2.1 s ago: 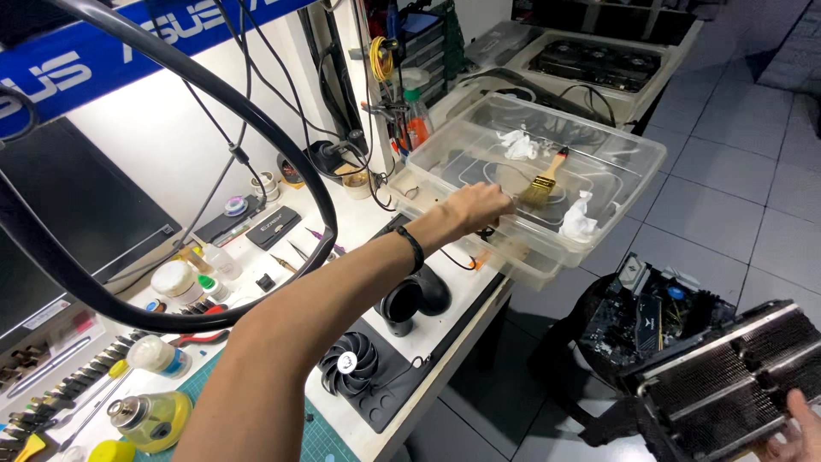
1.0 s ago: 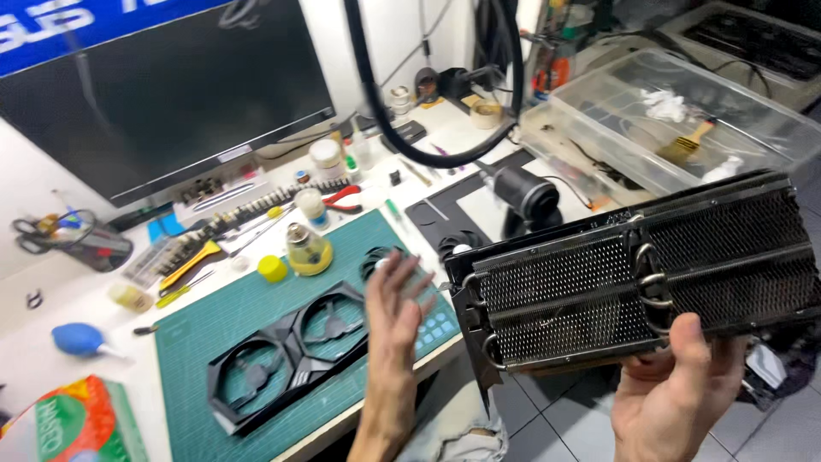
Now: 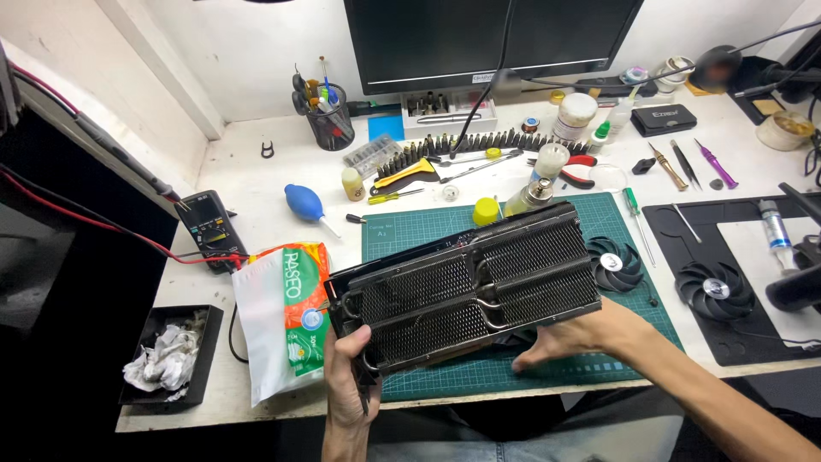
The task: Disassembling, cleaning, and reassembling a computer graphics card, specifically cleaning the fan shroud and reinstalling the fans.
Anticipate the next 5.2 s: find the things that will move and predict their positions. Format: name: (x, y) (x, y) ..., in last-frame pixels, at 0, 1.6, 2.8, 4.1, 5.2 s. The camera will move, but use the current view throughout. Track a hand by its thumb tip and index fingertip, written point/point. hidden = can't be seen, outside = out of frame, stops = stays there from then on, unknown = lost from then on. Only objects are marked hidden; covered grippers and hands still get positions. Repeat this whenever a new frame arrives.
graphics card with finned heatsink: (468, 293) hidden (498, 321) (476, 325) (507, 324)
black plastic dual-fan shroud: (507, 344) (644, 311) (682, 314) (510, 317) (515, 315)
right hand: (515, 370)/(509, 308) (629, 368)/(638, 259) (684, 387)/(711, 267) (543, 369)/(507, 265) (578, 375)/(560, 253)

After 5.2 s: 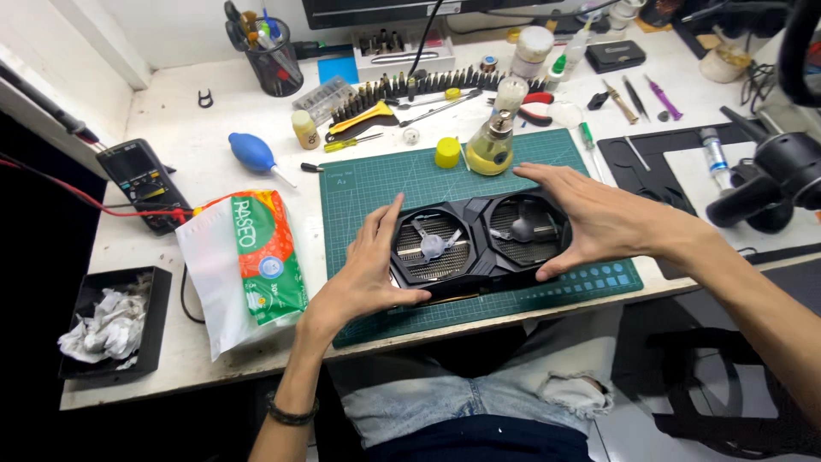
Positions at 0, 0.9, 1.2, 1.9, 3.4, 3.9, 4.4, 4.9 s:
black plastic dual-fan shroud: (477, 241) (488, 241) (484, 243) (486, 240) (472, 176) (457, 183) (474, 193) (497, 210)
left hand: (431, 303)/(402, 195) (427, 307)/(414, 187) (427, 303)/(413, 193) (438, 297)/(422, 184) (427, 159)/(509, 138) (394, 174)/(478, 127) (438, 199)/(484, 136) (497, 215)/(495, 140)
right hand: (538, 286)/(518, 172) (570, 277)/(550, 180) (563, 282)/(545, 181) (582, 245)/(578, 189) (622, 247)/(609, 238) (495, 298)/(501, 254) (543, 182)/(537, 166) (545, 211)/(532, 189)

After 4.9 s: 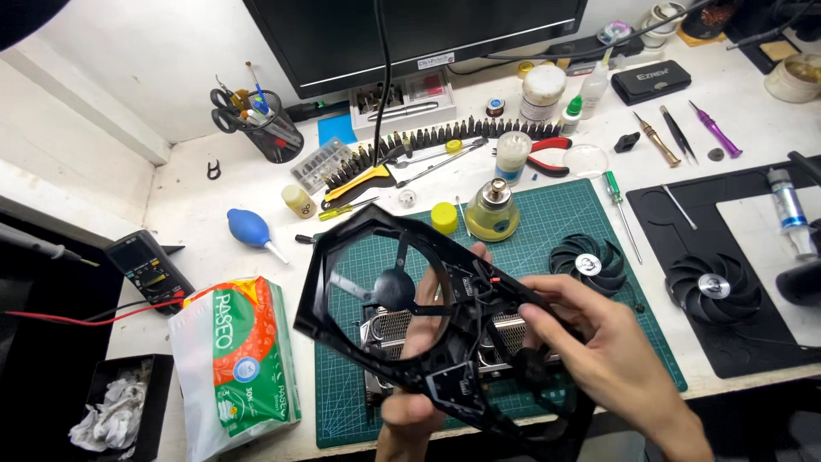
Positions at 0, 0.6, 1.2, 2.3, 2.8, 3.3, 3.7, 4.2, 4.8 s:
black plastic dual-fan shroud: (455, 334) (423, 312) (530, 300) (570, 309) (558, 301) (563, 313) (548, 304) (516, 292) (517, 297)
left hand: (413, 394)/(446, 255) (442, 325)/(417, 275) (548, 328)/(522, 271) (577, 351)/(553, 283) (564, 320)/(541, 280) (572, 319)/(550, 287) (559, 309)/(538, 280) (526, 300)/(503, 274) (520, 298)/(501, 280)
right hand: (527, 317)/(516, 284) (615, 307)/(605, 276) (576, 316)/(580, 300) (604, 318)/(590, 292) (587, 335)/(578, 296) (601, 319)/(627, 253) (580, 312)/(589, 258) (602, 286)/(598, 235) (590, 268)/(588, 242)

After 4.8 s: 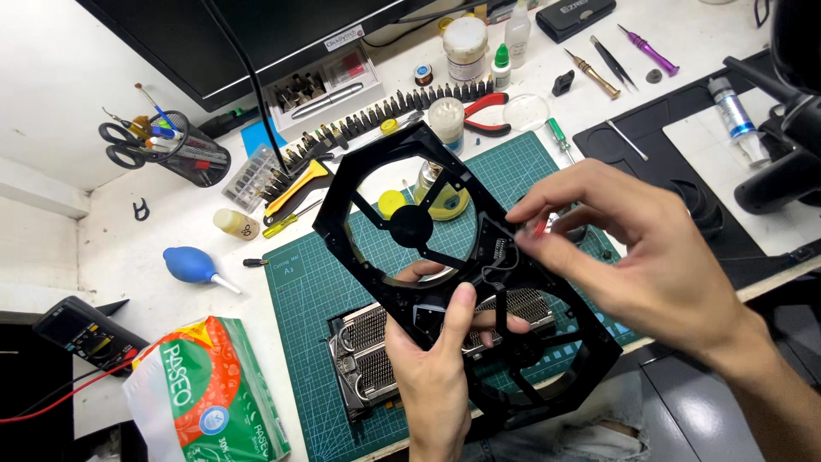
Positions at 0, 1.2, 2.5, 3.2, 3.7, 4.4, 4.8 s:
black plastic dual-fan shroud: (464, 285) (463, 287) (480, 296) (433, 293) (462, 325) (352, 311) (389, 314)
left hand: (466, 287)/(445, 269) (473, 340)/(425, 268) (502, 345)/(434, 278) (385, 301)/(396, 252) (350, 270)/(427, 278) (279, 380)/(270, 331) (290, 375)/(293, 324)
right hand: (523, 245)/(515, 217) (498, 252)/(465, 201) (488, 236)/(479, 214) (504, 264)/(481, 248) (524, 283)/(508, 259) (570, 327)/(544, 288) (647, 201)/(637, 172)

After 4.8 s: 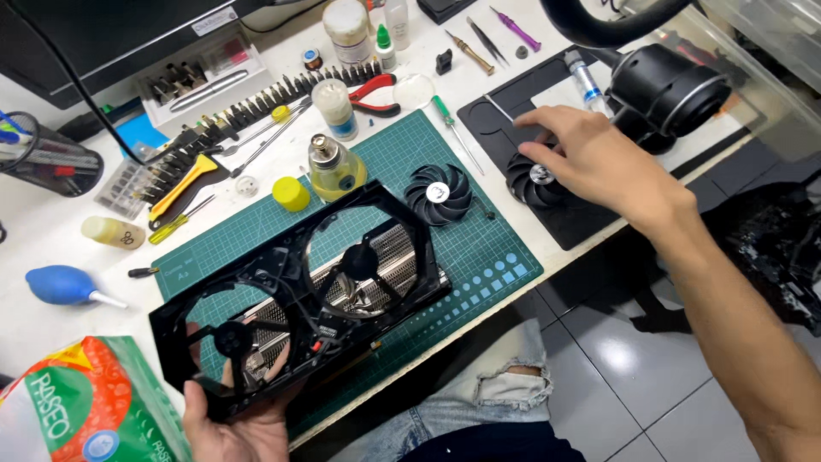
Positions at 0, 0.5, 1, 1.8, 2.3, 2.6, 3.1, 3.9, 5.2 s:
black plastic dual-fan shroud: (298, 302) (330, 267) (314, 286) (292, 298) (294, 282) (301, 269) (287, 287) (334, 281) (376, 319)
black cooling fan with cable: (540, 176) (548, 173) (565, 145) (398, 205) (206, 319) (239, 343) (472, 69) (295, 229) (341, 285)
left hand: (188, 379)/(191, 327) (200, 354)/(240, 312) (201, 369)/(245, 327) (203, 414)/(188, 343) (221, 395)/(211, 334) (230, 389)/(229, 332) (172, 396)/(194, 340) (236, 342)/(271, 309) (232, 310)/(269, 282)
right hand: (517, 163)/(510, 138) (533, 212)/(541, 137) (507, 156)/(490, 162) (371, 177)/(330, 172) (216, 387)/(152, 244) (258, 390)/(188, 297) (458, 24)/outside (267, 290)/(240, 167) (346, 240)/(330, 245)

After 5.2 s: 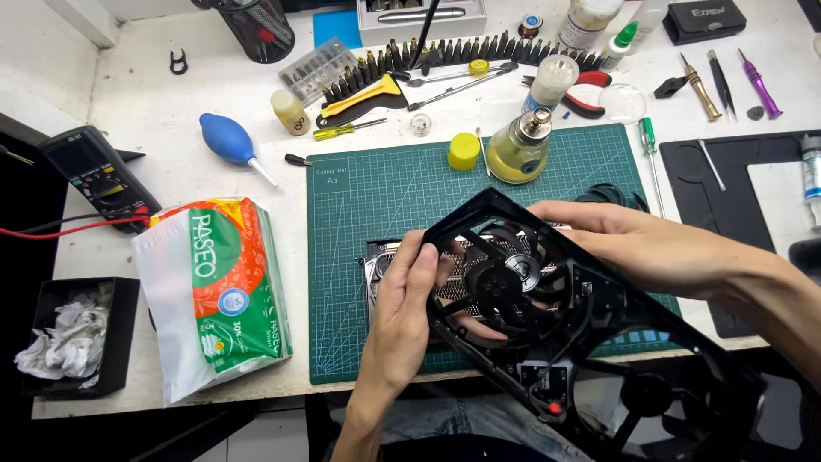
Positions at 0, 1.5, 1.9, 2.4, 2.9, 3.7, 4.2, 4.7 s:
black plastic dual-fan shroud: (577, 334) (642, 337) (594, 293) (598, 298) (594, 297) (579, 291) (602, 339) (623, 355)
black cooling fan with cable: (511, 273) (550, 300) (512, 281) (520, 288) (514, 286) (511, 289) (523, 314) (529, 325)
left hand: (430, 253)/(457, 240) (513, 295)/(499, 270) (484, 281)/(463, 246) (495, 298)/(501, 291) (491, 295)/(494, 283) (497, 288)/(493, 266) (502, 309)/(502, 283) (498, 313)/(498, 280)
right hand: (552, 235)/(509, 227) (673, 312)/(646, 300) (783, 283)/(736, 240) (769, 277)/(730, 246) (765, 277)/(728, 247) (729, 258)/(710, 232) (597, 237)/(570, 248) (663, 254)/(652, 253)

